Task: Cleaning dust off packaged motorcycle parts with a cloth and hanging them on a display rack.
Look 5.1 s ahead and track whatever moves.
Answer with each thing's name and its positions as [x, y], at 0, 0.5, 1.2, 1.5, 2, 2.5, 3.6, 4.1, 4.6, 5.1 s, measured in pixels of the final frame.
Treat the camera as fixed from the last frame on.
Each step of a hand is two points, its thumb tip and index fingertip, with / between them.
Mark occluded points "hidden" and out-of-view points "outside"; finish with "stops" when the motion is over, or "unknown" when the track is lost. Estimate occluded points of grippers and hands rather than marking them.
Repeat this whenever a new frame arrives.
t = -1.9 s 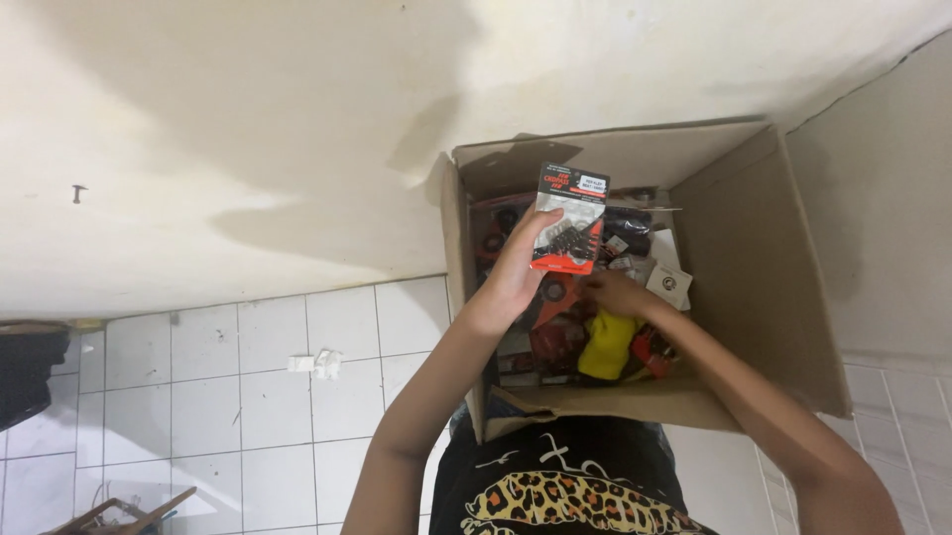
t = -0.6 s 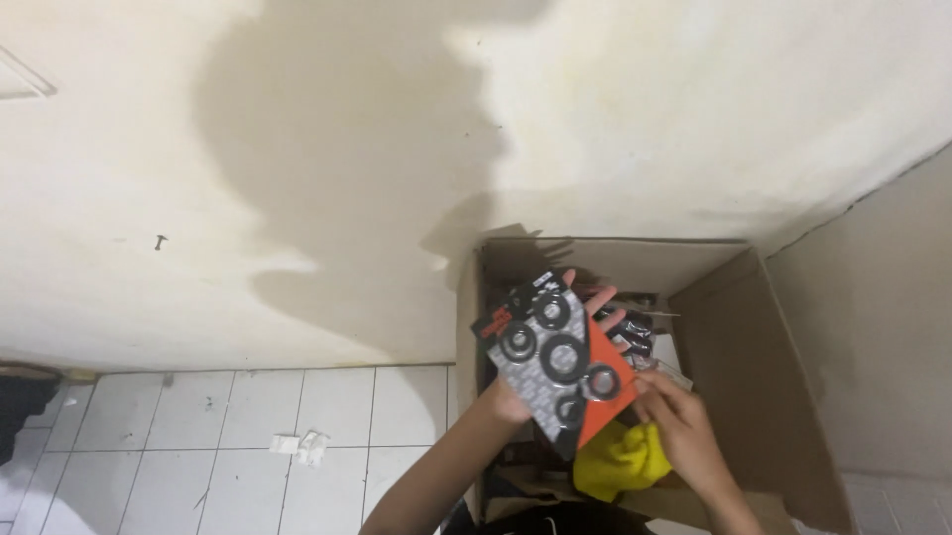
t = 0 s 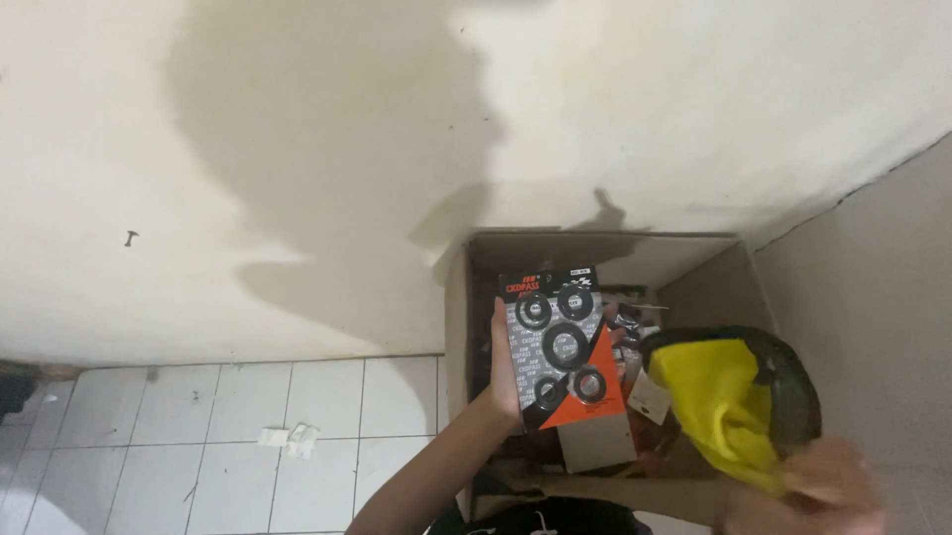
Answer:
yellow and grey cleaning cloth: [729, 404] [596, 350] [618, 393] [605, 409] [594, 425] [596, 421] [601, 409] [621, 383] [652, 386] [660, 373]
orange and black card of ring seals: [562, 348] [564, 350] [571, 357] [577, 361] [570, 361] [569, 362] [559, 356] [575, 370] [582, 363] [590, 341]
left hand: [501, 293]/[589, 292] [518, 303]/[575, 311] [529, 307]/[607, 308] [541, 315]/[580, 324] [534, 308]/[605, 314] [530, 310]/[579, 311] [507, 293]/[573, 298] [525, 315]/[574, 328] [527, 303]/[571, 314] [531, 283]/[578, 298]
right hand: [778, 450]/[801, 480] [572, 395]/[581, 352] [612, 378]/[632, 349] [584, 389]/[595, 365] [576, 397]/[580, 369] [580, 386]/[591, 367] [581, 378]/[578, 357] [602, 348]/[599, 324] [611, 349]/[617, 325] [616, 324]/[629, 308]

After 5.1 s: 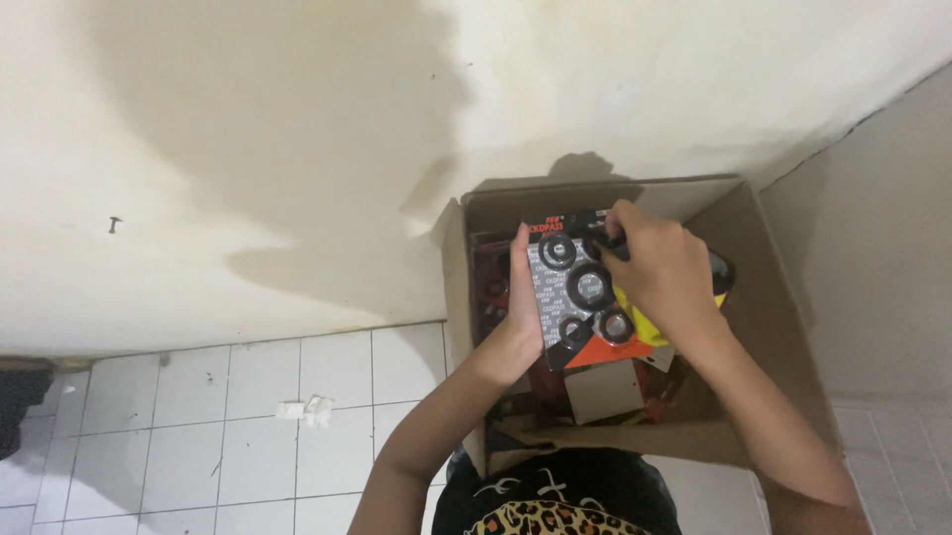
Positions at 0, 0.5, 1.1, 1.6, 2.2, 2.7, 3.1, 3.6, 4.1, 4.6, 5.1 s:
yellow and grey cleaning cloth: [654, 302] [624, 291] [600, 266] [586, 281] [594, 318] [577, 332] [574, 381] [557, 389] [570, 375] [575, 380] [619, 384]
orange and black card of ring seals: [586, 287] [576, 289] [573, 277] [580, 276] [549, 258] [541, 259] [530, 257] [544, 266] stops
left hand: [522, 230]/[570, 241] [516, 224]/[580, 226] [502, 228]/[574, 218] [514, 240]/[576, 230] [510, 204]/[567, 203] [470, 224]/[556, 197] [457, 222]/[530, 191] [471, 223]/[545, 192] [475, 225]/[552, 199] [478, 226]/[550, 195] [477, 229]/[556, 200]
right hand: [608, 259]/[620, 242] [588, 249]/[596, 228] [558, 212]/[566, 204] [529, 246]/[535, 229] [538, 336]/[538, 320] [547, 303]/[542, 287] [576, 366]/[566, 345] [559, 369]/[548, 353] [581, 356]/[553, 311] [584, 348]/[563, 313] [606, 351]/[609, 301]

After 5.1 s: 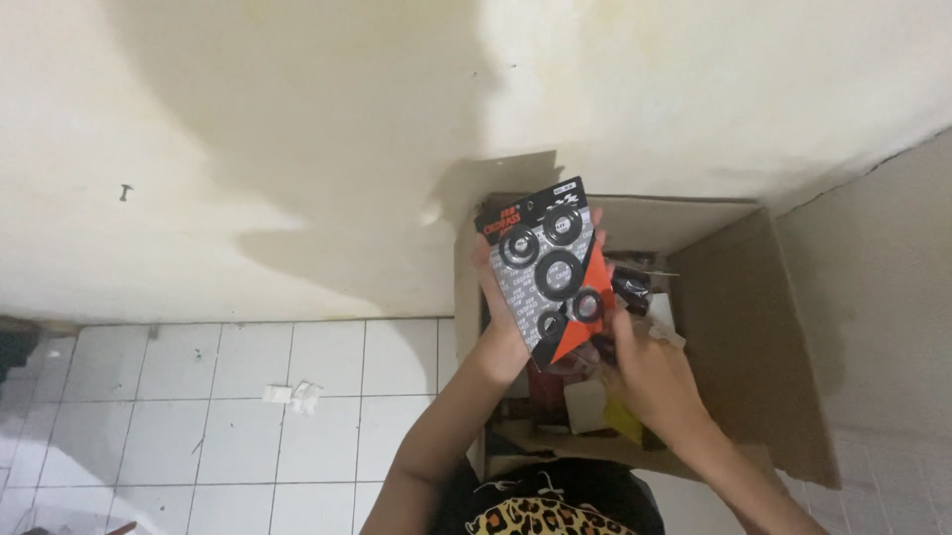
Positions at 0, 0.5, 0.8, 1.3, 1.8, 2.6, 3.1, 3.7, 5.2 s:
yellow and grey cleaning cloth: [619, 401] [638, 372] [621, 366] [614, 355] [616, 353] [618, 360] [618, 361] [601, 328] [603, 341]
left hand: [489, 233]/[572, 211] [486, 235]/[571, 215] [488, 237]/[574, 218] [483, 236]/[574, 219] [482, 234]/[576, 220] [477, 229]/[579, 219] [487, 232]/[582, 221] [492, 227]/[577, 217] [502, 238]/[547, 234]
right hand: [607, 367]/[615, 317] [650, 350]/[662, 328] [617, 348]/[624, 320] [600, 338]/[595, 325] [614, 353]/[593, 317] [609, 347]/[604, 323] [607, 351]/[603, 320] [612, 342]/[604, 312] [588, 285]/[604, 285]

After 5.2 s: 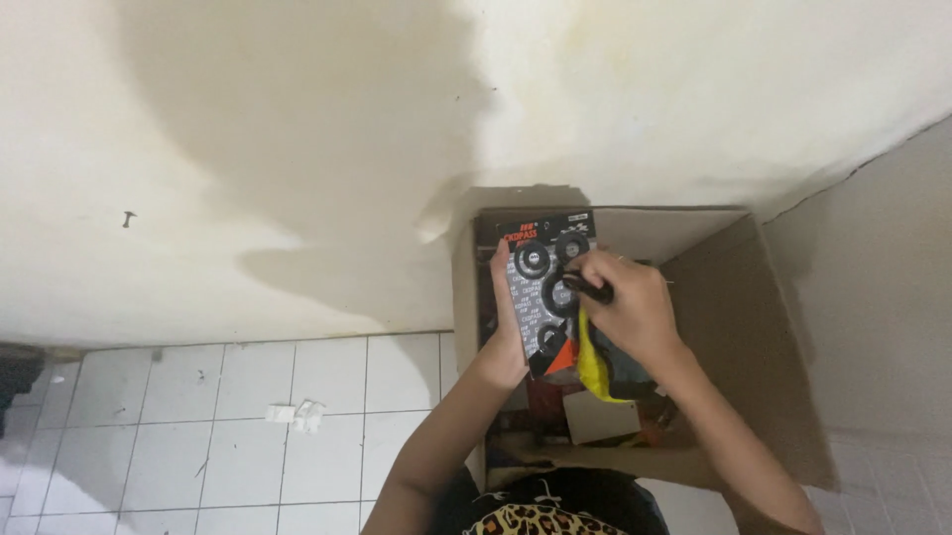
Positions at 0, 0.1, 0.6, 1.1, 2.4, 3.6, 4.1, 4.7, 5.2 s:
yellow and grey cleaning cloth: [601, 345] [600, 339] [593, 367] [598, 337] [597, 346] [621, 316] [562, 379] [576, 380] [568, 398]
orange and black card of ring seals: [558, 291] [552, 288] [546, 288] [558, 303] [553, 301] [562, 319] [564, 288] [551, 287] [543, 286]
left hand: [499, 244]/[543, 240] [483, 247]/[540, 238] [486, 237]/[557, 227] [506, 245]/[562, 245] [495, 232]/[559, 250] [526, 244]/[577, 258] [495, 223]/[599, 240] [489, 229]/[585, 227] [493, 229]/[593, 226]
right hand: [585, 289]/[601, 289] [588, 286]/[600, 293] [574, 340]/[581, 342] [583, 290]/[590, 292] [581, 312]/[574, 300] [552, 278]/[553, 275] [525, 334]/[528, 335] [560, 332]/[565, 350] [569, 362]/[562, 368]

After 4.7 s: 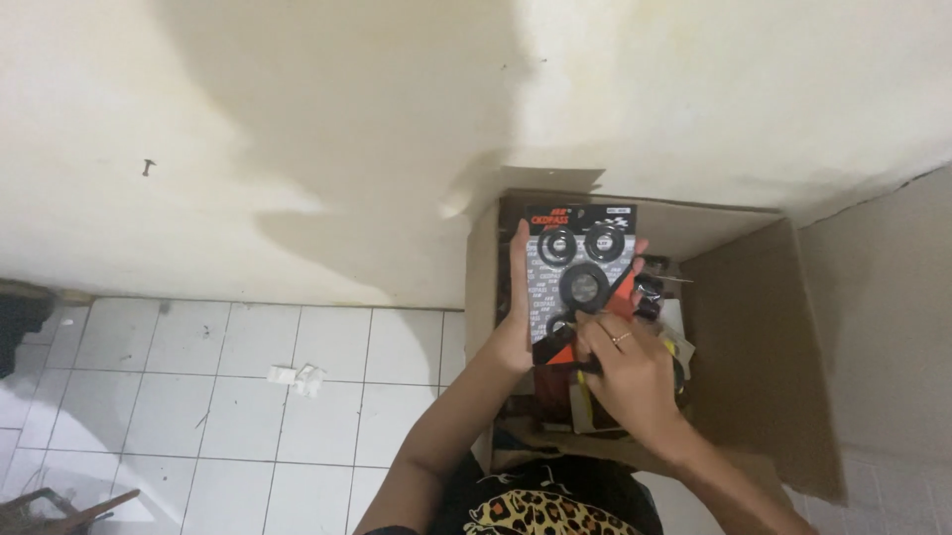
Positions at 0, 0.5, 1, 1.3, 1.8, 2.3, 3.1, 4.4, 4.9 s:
yellow and grey cleaning cloth: [598, 383] [586, 400] [598, 377] [603, 354] [659, 332] [606, 277] [660, 334] [612, 265] [603, 283]
left hand: [523, 219]/[624, 227] [527, 220]/[633, 227] [510, 227]/[619, 228] [510, 225]/[598, 224] [545, 226]/[584, 256] [529, 229]/[589, 235] [565, 227]/[603, 255] [545, 246]/[602, 247] [520, 240]/[583, 237]
right hand: [585, 333]/[590, 351] [590, 364]/[583, 369] [600, 354]/[600, 326] [590, 369]/[594, 320] [666, 314]/[703, 280] [617, 328]/[652, 316] [734, 274]/[706, 250] [581, 265]/[599, 207] [594, 254]/[602, 203]

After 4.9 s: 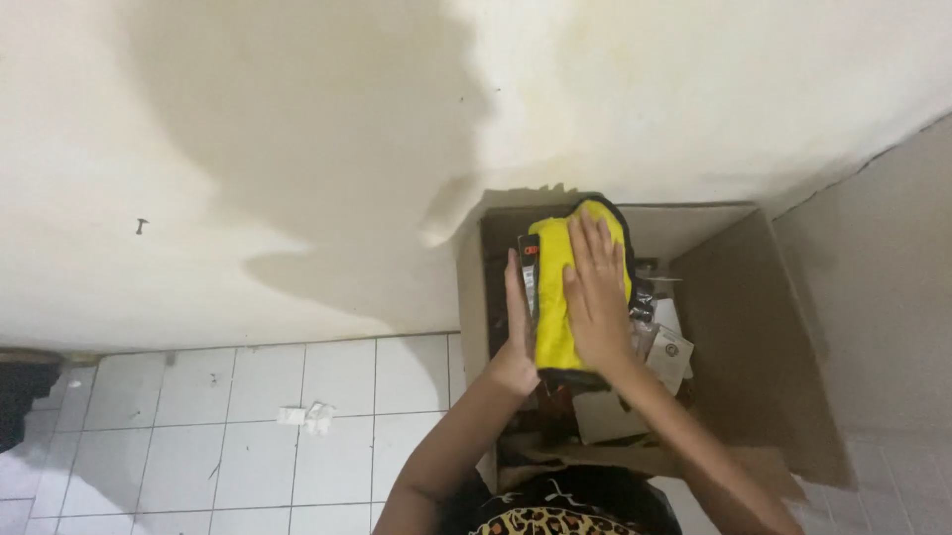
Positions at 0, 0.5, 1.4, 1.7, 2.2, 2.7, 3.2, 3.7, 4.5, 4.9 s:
yellow and grey cleaning cloth: [580, 290] [554, 296] [594, 278] [612, 280] [612, 262] [601, 249] [667, 292] [604, 305] [569, 285] [525, 302]
orange and black card of ring seals: [570, 309] [572, 325] [596, 343] [588, 325] [589, 307] [588, 314] [609, 313] [599, 326] [575, 307] [576, 288]
left hand: [500, 256]/[562, 247] [532, 258]/[555, 240] [589, 357]/[588, 342] [583, 336]/[617, 303] [590, 350]/[610, 305] [585, 282]/[579, 235] [594, 300]/[582, 259] [536, 270]/[581, 271] [519, 264]/[563, 256] [484, 315]/[491, 264]
right hand: [568, 263]/[570, 214] [526, 258]/[521, 243] [619, 199]/[614, 257] [654, 203]/[640, 262] [617, 272]/[636, 232] [598, 288]/[608, 252] [657, 282]/[659, 263] [592, 295]/[574, 279] [550, 295]/[534, 245] [506, 329]/[500, 275]

